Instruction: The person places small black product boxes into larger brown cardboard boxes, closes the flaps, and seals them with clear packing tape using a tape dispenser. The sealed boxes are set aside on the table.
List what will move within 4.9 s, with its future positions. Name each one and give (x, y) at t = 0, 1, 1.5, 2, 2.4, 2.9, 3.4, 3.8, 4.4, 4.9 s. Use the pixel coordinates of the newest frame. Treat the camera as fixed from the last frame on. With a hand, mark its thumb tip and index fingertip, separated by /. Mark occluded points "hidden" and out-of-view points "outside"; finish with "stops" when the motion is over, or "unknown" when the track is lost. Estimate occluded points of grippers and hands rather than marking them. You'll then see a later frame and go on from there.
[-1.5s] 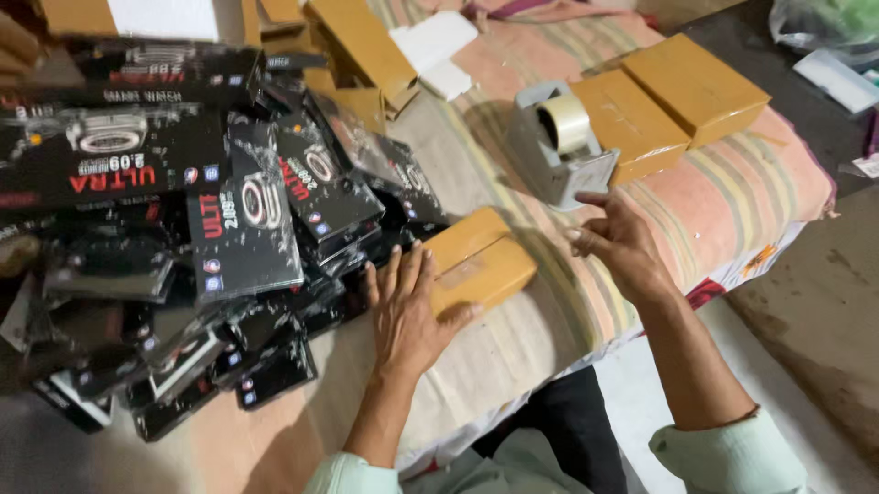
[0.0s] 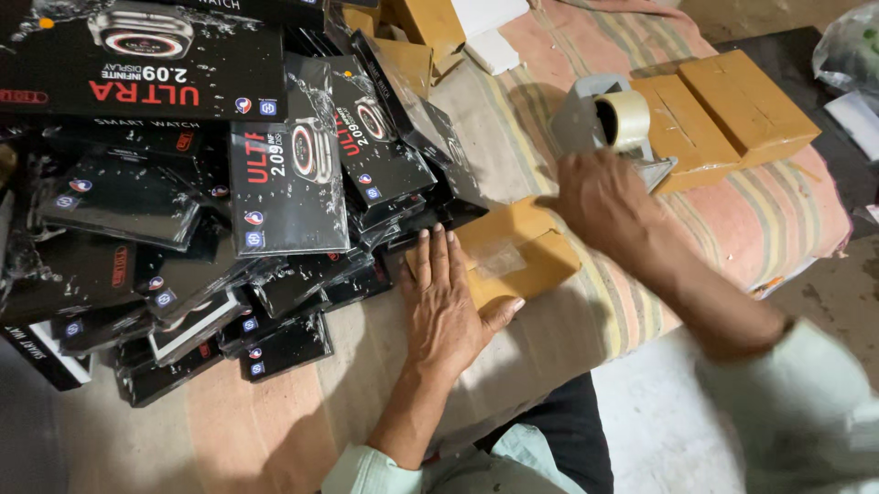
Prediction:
brown cardboard box: (511, 257) (502, 293) (495, 299) (496, 295) (503, 288) (533, 328) (507, 345) (488, 295) (483, 277) (491, 287)
left hand: (519, 303)/(447, 232) (479, 258)/(460, 246) (473, 241)/(458, 253) (489, 247)/(466, 237) (495, 363)/(497, 276) (494, 305)/(473, 274) (479, 303)/(469, 277) (504, 368)/(492, 275) (481, 337)/(473, 279) (492, 339)/(460, 295)
right hand: (542, 211)/(575, 181) (479, 244)/(506, 233) (485, 244)/(498, 245) (501, 226)/(529, 225) (530, 381)/(517, 275) (562, 280)/(558, 257) (516, 352)/(537, 266) (503, 361)/(504, 261) (534, 319)/(537, 257) (548, 282)/(543, 257)

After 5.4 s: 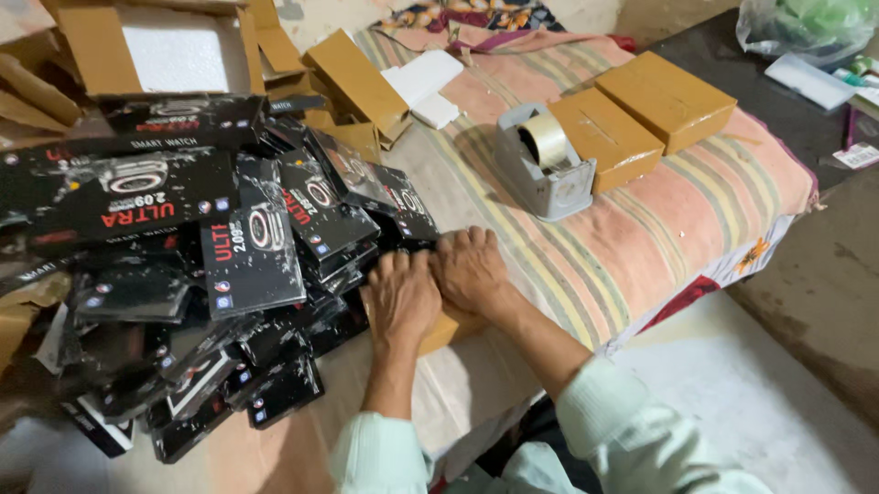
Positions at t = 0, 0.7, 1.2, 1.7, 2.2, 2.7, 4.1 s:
brown cardboard box: (439, 310) (438, 308) (432, 306) (431, 301) (431, 302) (433, 299) (436, 293)
left hand: (426, 277)/(421, 264) (405, 266)/(393, 275) (409, 267)/(396, 265) (406, 271)/(397, 273) (418, 270)/(397, 273) (437, 291)/(409, 252) (433, 322)/(408, 279)
right hand: (434, 261)/(444, 246) (407, 261)/(429, 254) (419, 269)/(440, 253) (444, 268)/(441, 243) (436, 271)/(443, 247) (446, 298)/(452, 251) (466, 309)/(453, 261)

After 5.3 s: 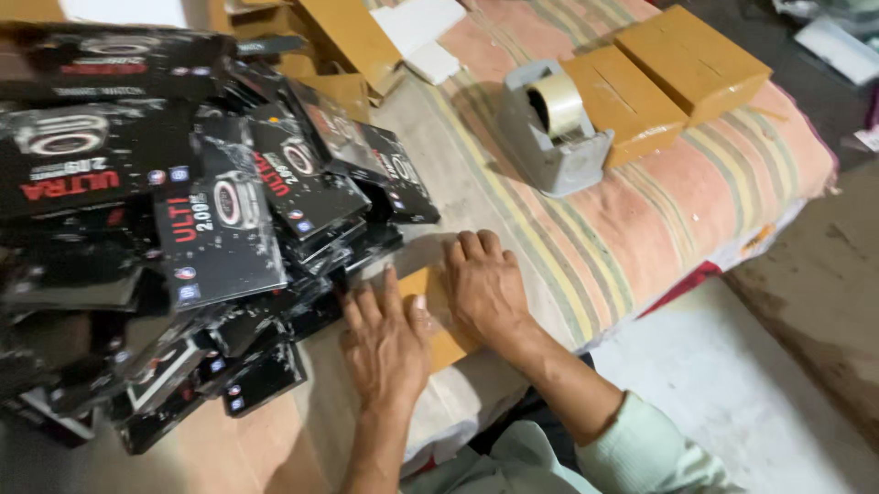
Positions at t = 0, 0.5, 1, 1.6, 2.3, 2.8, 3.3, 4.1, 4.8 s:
brown cardboard box: (433, 313) (438, 316) (449, 309) (663, 207) (684, 28) (703, 62) stops
brown cardboard box with white lining: (103, 11) (103, 11) (103, 11) (103, 11) (103, 11) (103, 11) (103, 11) outside (380, 321)
left hand: (422, 299)/(388, 268) (433, 313)/(401, 262) (435, 380)/(435, 282) (518, 340)/(501, 259) (490, 330)/(456, 271) (446, 267)/(430, 269) (439, 261)/(428, 260) (418, 258)/(410, 279) (372, 337)/(363, 316)
right hand: (441, 272)/(451, 250) (456, 380)/(420, 281) (497, 366)/(463, 283) (696, 288)/(722, 182) (673, 76)/(716, 18) (425, 166)/(432, 136) (301, 41)/(322, 42) (602, 33)/(601, 15) (475, 272)/(466, 264)

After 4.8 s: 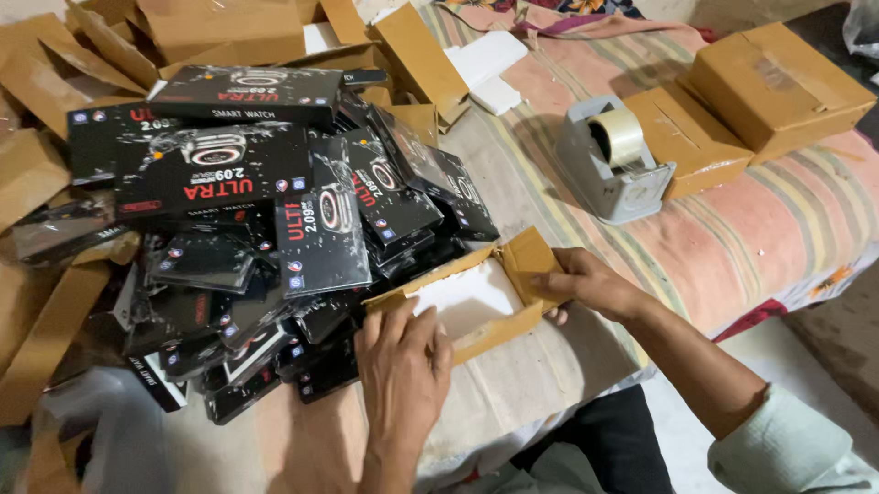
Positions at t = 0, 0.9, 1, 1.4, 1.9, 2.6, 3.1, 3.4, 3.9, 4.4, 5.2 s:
brown cardboard box with white lining: (464, 302) (462, 326) (465, 331) (463, 328) (480, 342) (511, 311) (531, 306) (519, 310) (511, 307) (515, 312) (515, 293)
black smart watch box: (412, 154) (412, 154) (413, 152) (430, 136) (441, 329) (512, 304) (521, 305) (503, 311) (526, 285) stops
black smart watch box: (213, 165) (213, 165) (213, 165) (213, 165) (213, 165) (213, 165) (213, 165) (213, 165) (213, 165) (213, 165) (485, 174)
left hand: (439, 330)/(431, 310) (447, 386)/(386, 311) (448, 387)/(387, 309) (451, 383)/(387, 305) (457, 386)/(394, 311) (482, 334)/(438, 293) (491, 356)/(443, 281) (504, 342)/(438, 284) (496, 323)/(432, 283) (473, 326)/(477, 294) (441, 222)/(456, 236)
right hand: (534, 281)/(524, 274) (509, 228)/(523, 181) (452, 202)/(470, 167) (435, 137)/(427, 157) (530, 362)/(438, 298) (569, 343)/(568, 285) (579, 339)/(587, 279) (571, 354)/(563, 290) (555, 344)/(530, 233) (578, 372)/(533, 320) (547, 285)/(560, 239)

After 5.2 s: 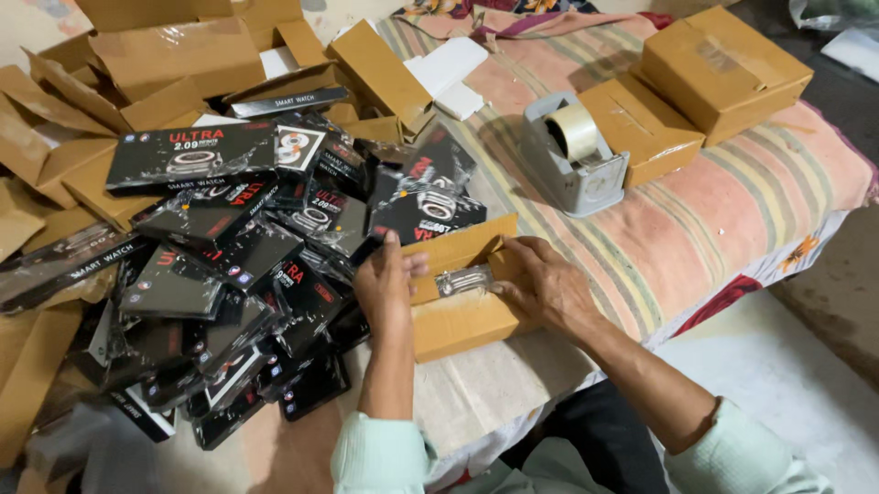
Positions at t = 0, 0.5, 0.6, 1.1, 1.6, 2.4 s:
black smart watch box: (433, 185) (455, 182) stops
left hand: (391, 234)/(410, 246) (441, 307)/(408, 286) (438, 321)/(406, 293) (505, 334)/(444, 281) (574, 302)/(556, 220) (580, 283)/(568, 204)
right hand: (497, 285)/(507, 240) (500, 283)/(513, 252) (503, 276)/(524, 231) (507, 273)/(505, 235) (622, 165)/(628, 158) (593, 139)/(607, 120)

